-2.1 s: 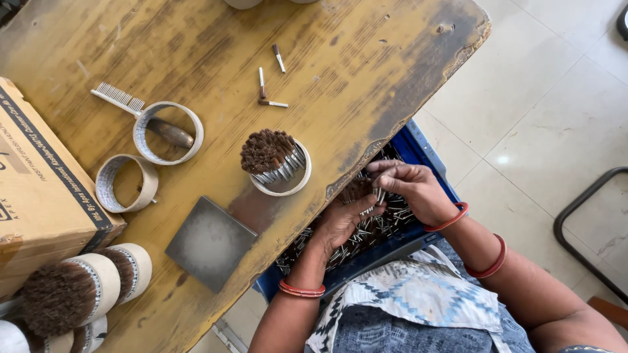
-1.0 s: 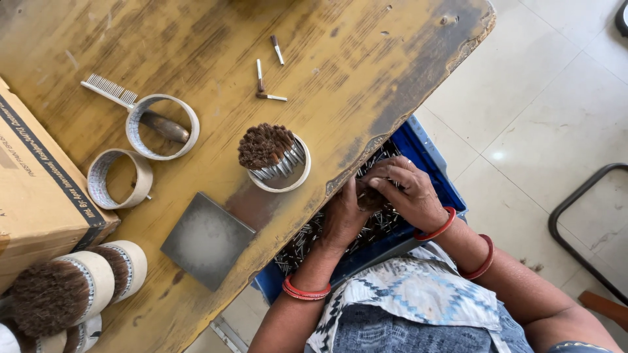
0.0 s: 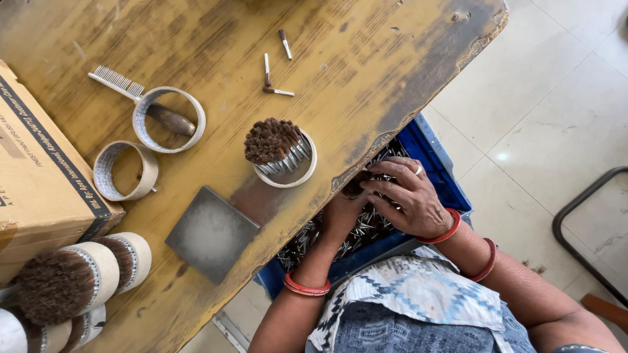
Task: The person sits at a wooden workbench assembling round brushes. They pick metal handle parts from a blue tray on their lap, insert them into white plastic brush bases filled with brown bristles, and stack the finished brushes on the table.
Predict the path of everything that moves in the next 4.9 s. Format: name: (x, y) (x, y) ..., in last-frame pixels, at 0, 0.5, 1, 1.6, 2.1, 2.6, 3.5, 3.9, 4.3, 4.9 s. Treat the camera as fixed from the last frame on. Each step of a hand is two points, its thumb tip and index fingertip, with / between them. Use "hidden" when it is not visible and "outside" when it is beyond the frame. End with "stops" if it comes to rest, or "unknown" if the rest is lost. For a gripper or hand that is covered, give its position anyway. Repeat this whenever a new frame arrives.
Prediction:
bunch of brown bristle tufts with metal ferrules: (355, 185) (354, 190) (353, 189) (358, 185) (354, 196) (349, 196) (365, 193) (375, 223) (267, 185) (261, 179)
left hand: (370, 191)/(367, 174) (372, 190)/(369, 178) (367, 190)/(368, 181) (367, 188)/(365, 175) (378, 207)/(379, 182) (376, 206)/(376, 182) (375, 201)/(358, 169) (382, 267)/(357, 194) (305, 203)/(197, 165) (304, 200)/(190, 164)
right hand: (372, 198)/(366, 184) (366, 213)/(358, 204) (366, 212)/(356, 203) (373, 211)/(364, 200) (360, 217)/(348, 177) (358, 221)/(343, 179) (363, 223)/(363, 163) (366, 209)/(369, 205) (266, 187)/(264, 174) (257, 204)/(221, 162)

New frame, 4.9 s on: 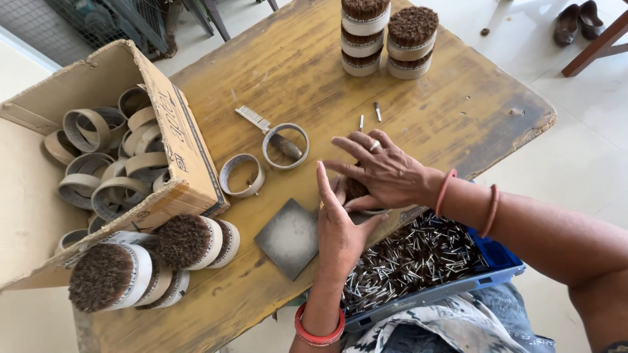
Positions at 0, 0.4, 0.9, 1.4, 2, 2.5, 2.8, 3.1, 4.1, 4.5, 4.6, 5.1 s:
bunch of brown bristle tufts with metal ferrules: hidden hidden hidden hidden hidden (417, 230) (419, 229) (432, 242) (424, 243) (424, 242) (424, 247) (432, 235)
left hand: (387, 214)/(318, 163) (376, 268)/(375, 260) (359, 293)/(336, 271) (414, 221)/(379, 198) (423, 252)/(414, 229) (432, 234)/(435, 233) (430, 229)/(428, 225) (446, 252)/(437, 234) (434, 224)/(439, 229) (437, 243)/(435, 231) (438, 240)/(439, 231) (436, 239)/(430, 225)
right hand: (348, 210)/(333, 171) (454, 210)/(450, 204) (458, 276)/(486, 286) (467, 273)/(487, 285) (475, 267)/(484, 261) (454, 234)/(449, 217) (447, 252)/(444, 231) (448, 249)/(441, 239) (451, 252)/(443, 245) (444, 257)/(434, 243) (446, 259)/(434, 248) (447, 251)/(443, 229)

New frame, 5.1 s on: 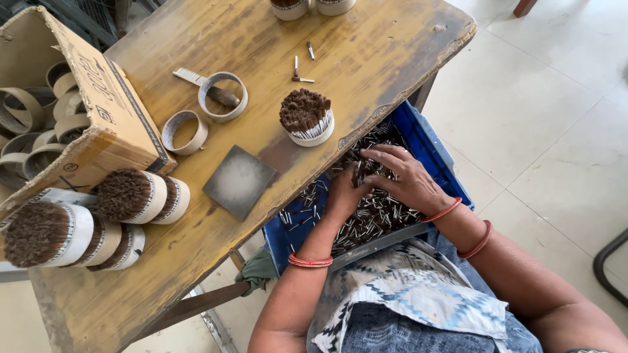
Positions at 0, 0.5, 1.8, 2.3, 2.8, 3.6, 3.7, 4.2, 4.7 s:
bunch of brown bristle tufts with metal ferrules: (362, 174) (354, 181) (349, 174) (351, 180) (354, 185) (382, 194) (376, 191) (353, 180) (360, 178)
left hand: (372, 179)/(367, 168) (361, 169)/(366, 167) (333, 160)/(340, 163) unknown
right hand: (368, 181)/(361, 161) (372, 182)/(362, 172) (371, 204)/(365, 200) (371, 209)/(360, 169) (377, 183)/(366, 172) (379, 210)/(371, 167) (376, 220)/(361, 180) (374, 181)/(366, 171) (374, 169)/(368, 159)

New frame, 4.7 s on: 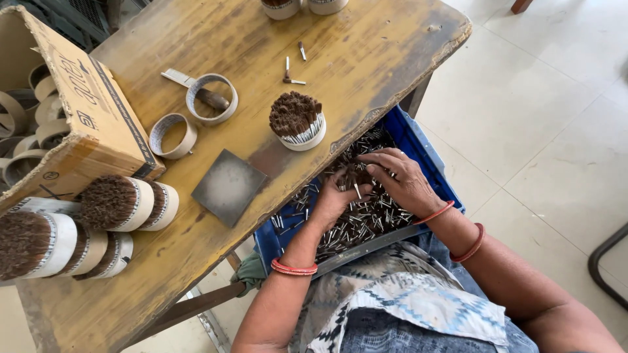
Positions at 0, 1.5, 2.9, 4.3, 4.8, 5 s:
bunch of brown bristle tufts with metal ferrules: (355, 178) (354, 191) (346, 182) stops
left hand: (368, 189)/(365, 173) (374, 196)/(375, 177) (364, 185)/(364, 176) (352, 172)/(353, 166) (351, 171)/(350, 167) (359, 176)/(361, 172)
right hand: (369, 170)/(364, 160) (355, 220)/(347, 164) (352, 212)/(339, 178) (363, 189)/(359, 179) stops

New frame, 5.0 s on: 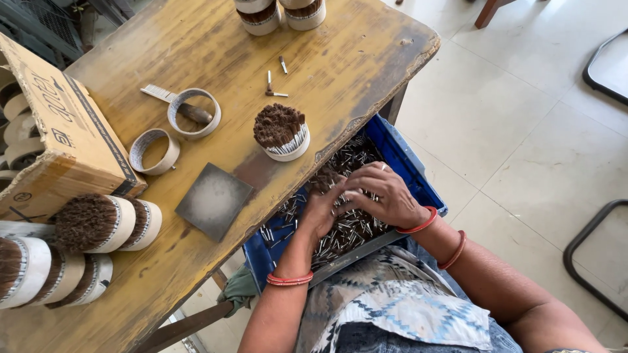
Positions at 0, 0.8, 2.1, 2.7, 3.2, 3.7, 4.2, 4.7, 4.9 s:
bunch of brown bristle tufts with metal ferrules: (330, 184) (334, 193) (354, 194) (362, 188) (341, 182) (333, 182) stops
left hand: (343, 183)/(345, 179) (359, 202)/(360, 184) (368, 203)/(341, 151) (372, 200)/(358, 147) (340, 177)/(343, 172) (351, 194)/(345, 181) (353, 196)/(346, 183) (348, 191)/(342, 179) (347, 194)/(339, 181)
right hand: (348, 199)/(344, 186) (342, 223)/(327, 180) (354, 183)/(351, 181) (361, 177)/(359, 177) (354, 178)/(348, 168) (345, 183)/(338, 166) (349, 186)/(336, 168) (345, 187)/(335, 173) (345, 190)/(337, 178)

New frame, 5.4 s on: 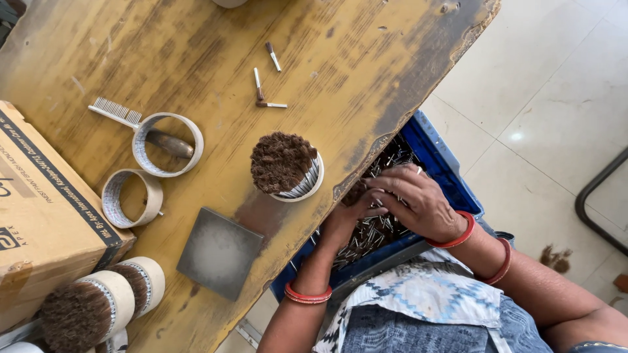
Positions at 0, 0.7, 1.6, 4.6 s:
bunch of brown bristle tufts with metal ferrules: (356, 193) (355, 193) (357, 191) (349, 180)
left hand: (370, 194)/(370, 181) (377, 199)/(367, 183) (368, 193)/(365, 181) (341, 206)/(350, 201)
right hand: (375, 203)/(369, 186) (376, 202)/(366, 184) (372, 205)/(366, 191) (379, 223)/(368, 214)

